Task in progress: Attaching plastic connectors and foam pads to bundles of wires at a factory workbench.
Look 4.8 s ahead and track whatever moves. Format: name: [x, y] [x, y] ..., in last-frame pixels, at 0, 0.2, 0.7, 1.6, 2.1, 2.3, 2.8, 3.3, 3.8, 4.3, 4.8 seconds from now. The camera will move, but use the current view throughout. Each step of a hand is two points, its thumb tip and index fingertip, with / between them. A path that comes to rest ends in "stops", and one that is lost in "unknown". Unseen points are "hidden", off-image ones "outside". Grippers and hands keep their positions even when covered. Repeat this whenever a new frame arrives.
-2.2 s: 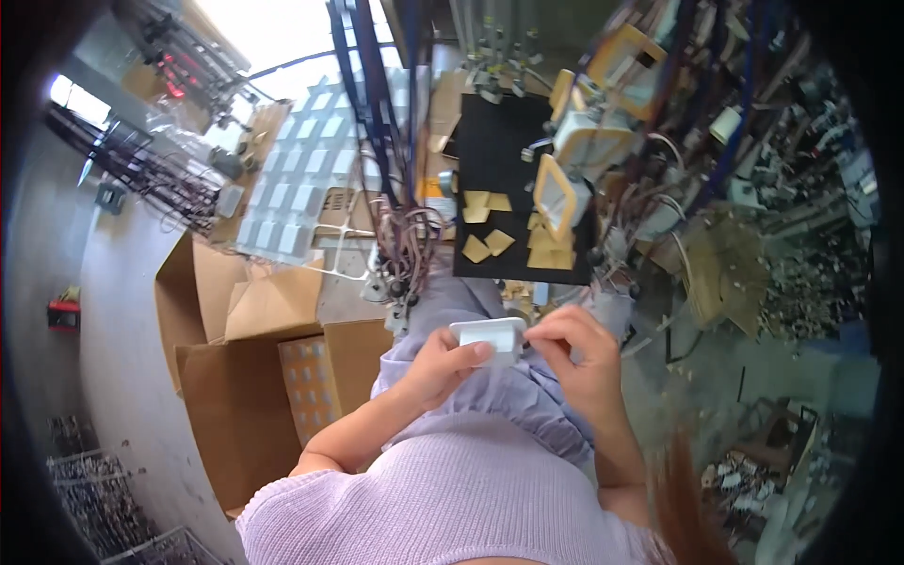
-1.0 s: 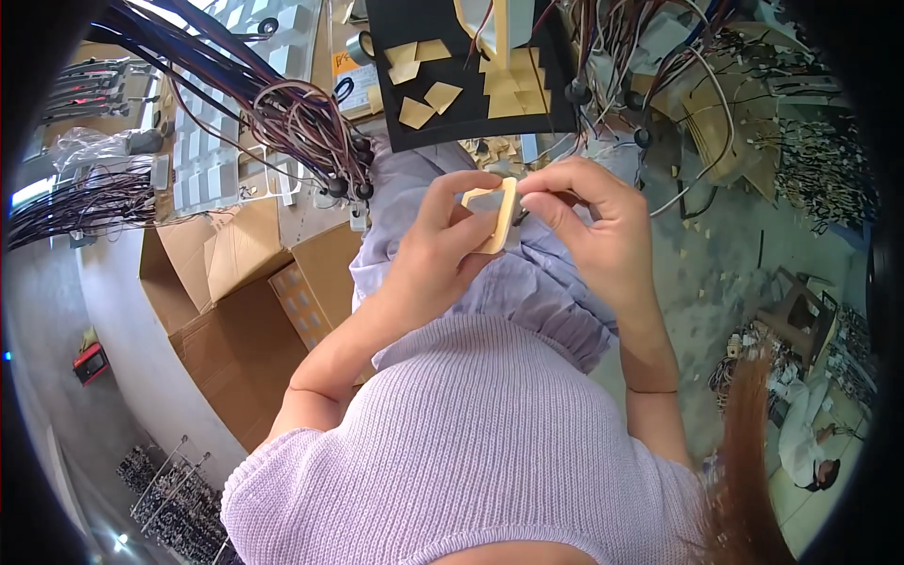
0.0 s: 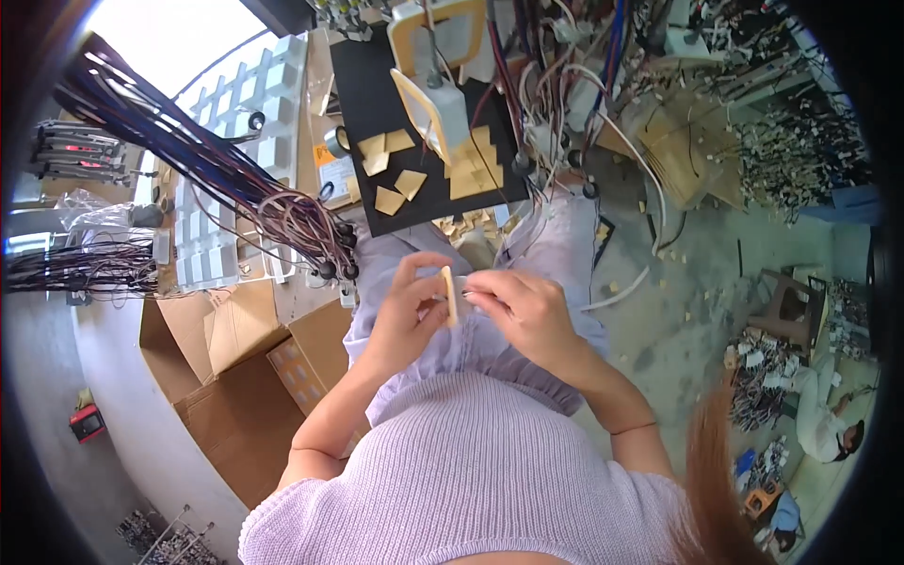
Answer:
wire harness with white and brown lead: [621, 294] [607, 242] [477, 264] [487, 269] [489, 282] [489, 284] [485, 283] [485, 266] [478, 287] [454, 243] [474, 209]
left hand: [446, 310]/[462, 294] [447, 299]/[454, 288] [427, 282]/[434, 270] [449, 264]/[471, 252] [392, 234]/[508, 255] [381, 235]/[507, 255] [402, 254]/[507, 260] [440, 267]/[501, 261] [435, 298]/[496, 276] [448, 260]/[446, 253] [430, 189]/[430, 187]
right hand: [473, 303]/[476, 274] [478, 301]/[471, 260] [547, 272]/[545, 232] [499, 274]/[504, 271] [486, 287]/[491, 285] [486, 286]/[492, 286] [487, 284]/[498, 282] [527, 263]/[523, 251] [518, 279]/[517, 270] [461, 232]/[459, 228] [437, 122]/[440, 121]

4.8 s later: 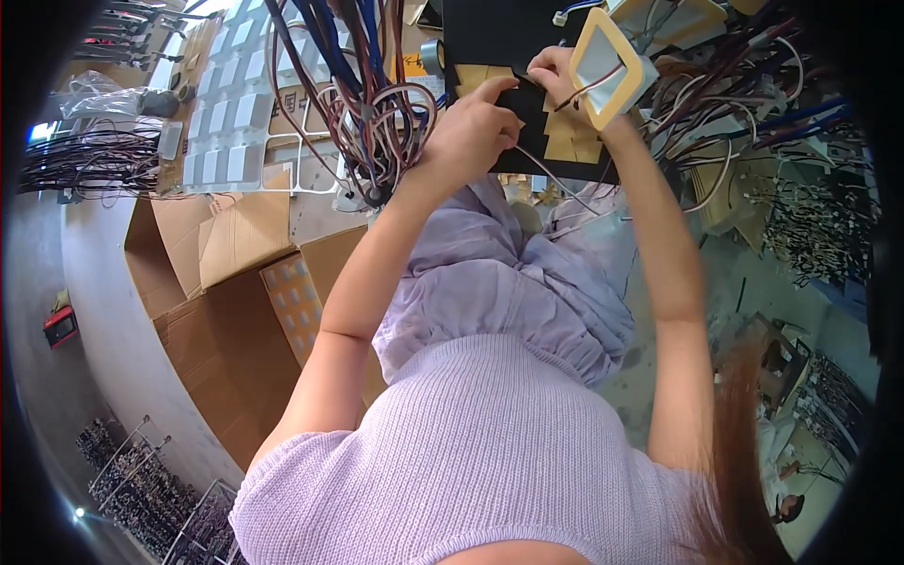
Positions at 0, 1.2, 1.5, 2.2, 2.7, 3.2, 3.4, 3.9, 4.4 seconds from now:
white plastic housing with yellow rim: hidden hidden hidden hidden hidden [545, 287] [489, 300] [499, 358] [495, 391]
wire harness with white and brown lead: [551, 175] [555, 174] [621, 211] [560, 222] [565, 234] [602, 249] [613, 224] [636, 295] [621, 316]
black adhesive foam pad: hidden [561, 113] [546, 209] [533, 210] [534, 219] [425, 338] [416, 330] hidden hidden
left hand: [511, 140]/[511, 137] [513, 149]/[512, 149] [530, 204]/[523, 202] [531, 206]/[512, 183] [516, 226]/[527, 206] [549, 305]/[562, 283] [517, 301]/[529, 270] [517, 367]/[537, 344] [508, 409]/[534, 377]
right hand: [531, 74]/[533, 73] [577, 116]/[575, 106] [567, 228]/[571, 219] [536, 224]/[558, 213] [534, 231]/[543, 208] [469, 346]/[449, 309] [514, 298]/[528, 242] [545, 344]/[548, 330] [544, 369]/[557, 360]

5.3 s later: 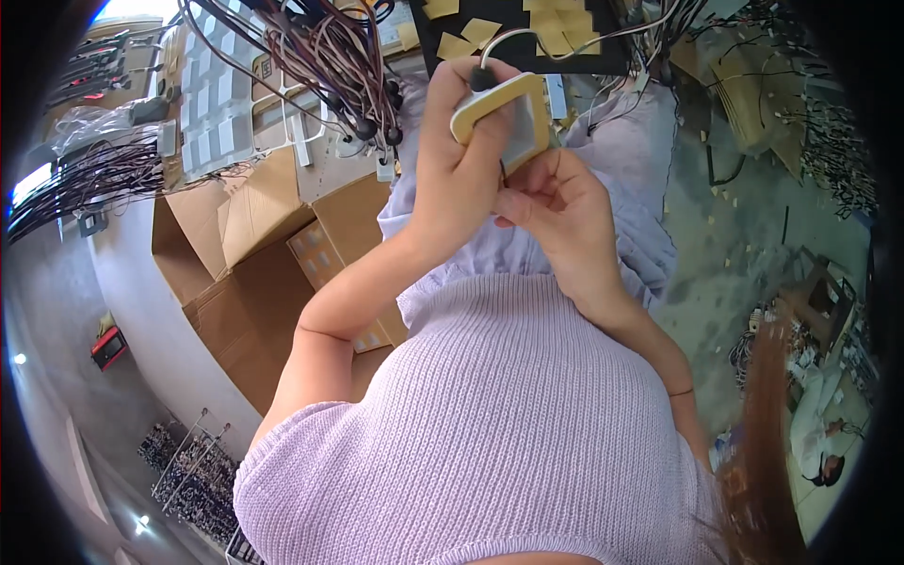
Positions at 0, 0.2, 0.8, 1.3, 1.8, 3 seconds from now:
white plastic housing with yellow rim: [507, 121] [508, 129] [510, 128] [522, 142] [423, 247] [416, 261]
wire harness with white and brown lead: [544, 51] [543, 52] [528, 46] [533, 60] [552, 230] [530, 104]
left hand: [495, 103]/[503, 81] [497, 94]/[501, 76] [505, 97]/[518, 81] [522, 114]/[541, 116] [430, 275]/[449, 186] [522, 67]/[504, 20]
right hand: [501, 197]/[511, 187] [499, 207]/[502, 194] [513, 200]/[490, 214] [517, 226]/[494, 229] [562, 167]/[536, 169] [575, 49]/[570, 83]

